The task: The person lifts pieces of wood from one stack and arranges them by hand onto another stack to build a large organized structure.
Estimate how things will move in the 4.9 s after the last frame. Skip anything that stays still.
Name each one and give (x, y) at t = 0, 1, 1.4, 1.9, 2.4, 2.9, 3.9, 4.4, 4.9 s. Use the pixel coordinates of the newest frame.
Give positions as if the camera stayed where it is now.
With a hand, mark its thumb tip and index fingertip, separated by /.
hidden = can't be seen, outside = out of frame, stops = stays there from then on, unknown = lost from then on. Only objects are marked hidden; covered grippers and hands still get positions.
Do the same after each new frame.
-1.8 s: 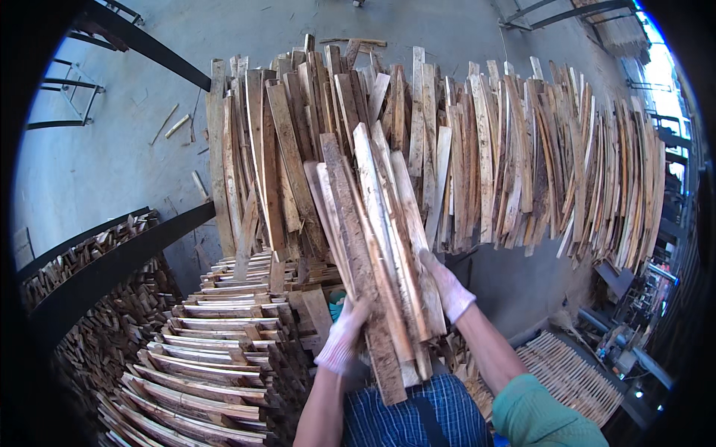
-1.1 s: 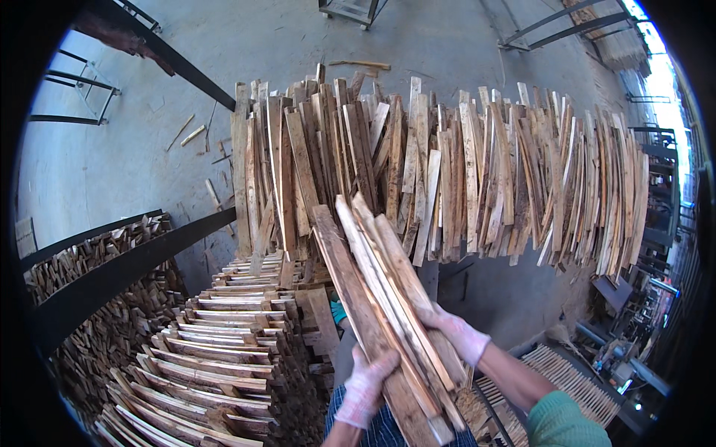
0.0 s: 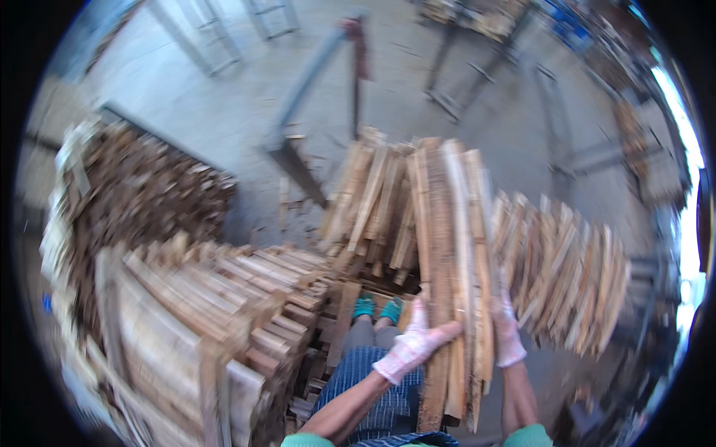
bundle of wooden slats: (451, 279) (162, 369) (161, 366) (155, 366) (156, 365) (143, 383) (143, 383) (143, 383) (150, 378)
long tan wooden slat: hidden (148, 414) (147, 407) (174, 404) (169, 429) (181, 438) outside stops
light wooden slat: hidden hidden hidden hidden (141, 321) (107, 410) outside outside outside
left hand: (460, 326)/(429, 296) (155, 404)/(148, 399) (158, 393)/(142, 392) (165, 396)/(150, 393) (166, 425)/(144, 417) (165, 428)/(153, 425) outside outside (157, 396)/(149, 391)
right hand: (489, 306)/(499, 283) (137, 380)/(126, 314) (147, 376)/(122, 315) (145, 389)/(114, 320) (146, 355)/(136, 296) (126, 438)/(95, 394) outside outside (136, 357)/(133, 316)

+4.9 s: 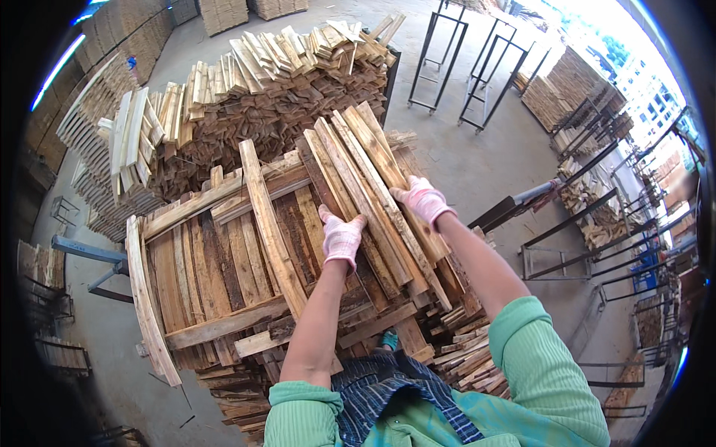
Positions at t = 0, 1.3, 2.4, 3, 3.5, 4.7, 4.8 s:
bundle of wooden slats: (375, 207) (334, 215) hidden hidden hidden hidden hidden
pale broad wooden slat: hidden (343, 218) (343, 218) (326, 225) (144, 293) (155, 294) (147, 297)
bark-edged wooden slat: hidden (182, 268) (169, 280) stops
knotty tan wooden slat: hidden (208, 253) (181, 278) stops
orange-brown wooden slat: hidden hidden hidden (370, 173) (340, 196) (205, 272) (205, 272)
narrow light wooden slat: hidden hidden (382, 215) (389, 230) (375, 217) (250, 253) (232, 258)
left hand: (364, 217)/(322, 208) (182, 272)/(173, 269) (264, 267)/(264, 244) (342, 226)/(304, 201) (166, 312)/(132, 290) (141, 292)/(136, 287) (145, 288)/(134, 285)
right hand: (390, 190)/(410, 178) (219, 262)/(233, 239) (393, 213)/(411, 206) (376, 196)/(391, 177) (362, 220)/(356, 185) (251, 263)/(253, 227) (239, 260)/(237, 231)

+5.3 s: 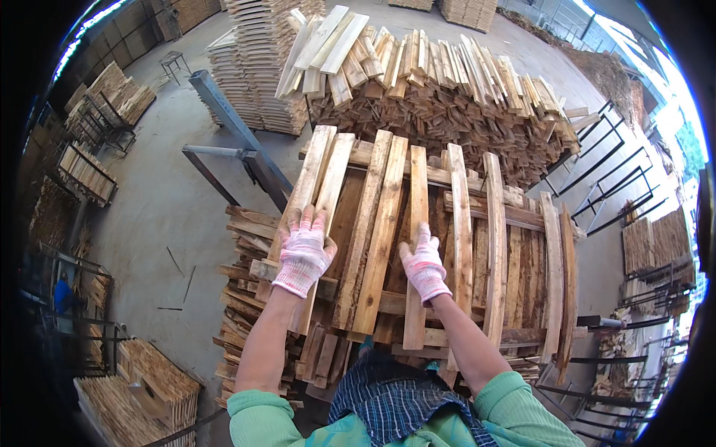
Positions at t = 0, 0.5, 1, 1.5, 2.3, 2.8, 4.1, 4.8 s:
pale wooden slat: (322, 229) (312, 233) (301, 226) (300, 222) (296, 222) (294, 225) (276, 190) (280, 207)
pale broad wooden slat: (295, 212) (296, 224) (291, 214) (293, 209) (289, 201) (288, 208) (270, 186) (255, 206)
bark-edged wooden slat: (362, 229) (362, 229) (328, 223) (327, 221) (320, 222) stops
knotty tan wooden slat: (380, 235) (380, 235) (343, 232) (342, 228) (333, 231) (332, 232) (329, 226) (329, 226)
orange-brown wooden slat: (417, 246) (395, 243) (363, 239) (361, 235) (351, 237) (350, 238) (347, 232) (347, 232)
left hand: (328, 243)/(321, 210) (294, 213)/(288, 205) (290, 205)/(280, 202) (307, 212)/(283, 196) (306, 210)/(276, 190) (314, 228)/(298, 197) (286, 222)/(249, 179) (266, 224)/(232, 188)
right hand: (404, 245)/(425, 223) (392, 232)/(404, 217) (367, 245)/(366, 226) (376, 226)/(371, 211) (361, 221)/(364, 201) (325, 208)/(328, 188) (324, 159)/(326, 145) (293, 178)/(295, 174)

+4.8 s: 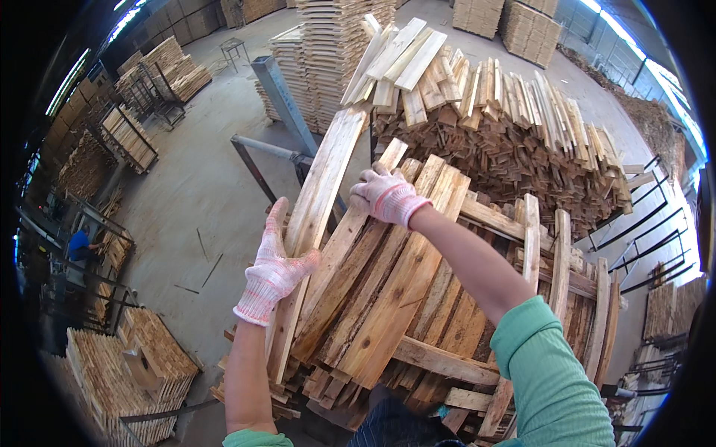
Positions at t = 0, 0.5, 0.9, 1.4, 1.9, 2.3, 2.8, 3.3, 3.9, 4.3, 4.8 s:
pale wooden slat: (341, 237) (349, 225) (356, 234) (317, 229) (324, 240) (334, 237) (357, 250) (355, 259) (360, 252) (362, 244) (380, 259)
pale broad wooden slat: (310, 229) (319, 223) (342, 224) (307, 223) (310, 229) (319, 225) (341, 231) (337, 235) (353, 230) (367, 230) (369, 251)
knotty tan wooden slat: (394, 274) (394, 274) (394, 274) (394, 274) (394, 274) (394, 274) (394, 274) (394, 274) (410, 270) (418, 277) (418, 277)
orange-brown wooden slat: (413, 282) (413, 282) (413, 282) (413, 282) (413, 282) (413, 282) (420, 279) (415, 282) (420, 280) (430, 284) (430, 284)
grayish wooden slat: (599, 324) (599, 324) (599, 324) (599, 324) (599, 324) (599, 324) (599, 324) (599, 324) (599, 324) (599, 324) (599, 360)
dark brown wooden slat: (611, 333) (611, 333) (611, 333) (611, 333) (611, 333) (611, 333) (611, 333) (611, 333) (611, 333) (611, 333) (627, 391)
left hand: (321, 254)/(284, 200) (328, 246)/(294, 191) (368, 247)/(344, 193) (329, 233)/(314, 188) (332, 256)/(316, 202) (341, 254)/(323, 202) (369, 263)/(351, 214) (360, 213)/(345, 203) (358, 218)/(339, 204) (385, 239)/(386, 210) (592, 372)/(597, 336)
right hand: (356, 200)/(358, 195) (349, 194)/(354, 186) (404, 183)/(405, 174) (391, 188)/(389, 178) (407, 166)/(391, 158) (424, 136)/(429, 131) (455, 178)/(462, 169) (449, 225)/(465, 206) (404, 254)/(434, 237) (554, 315)/(564, 296) (602, 356)/(612, 343)

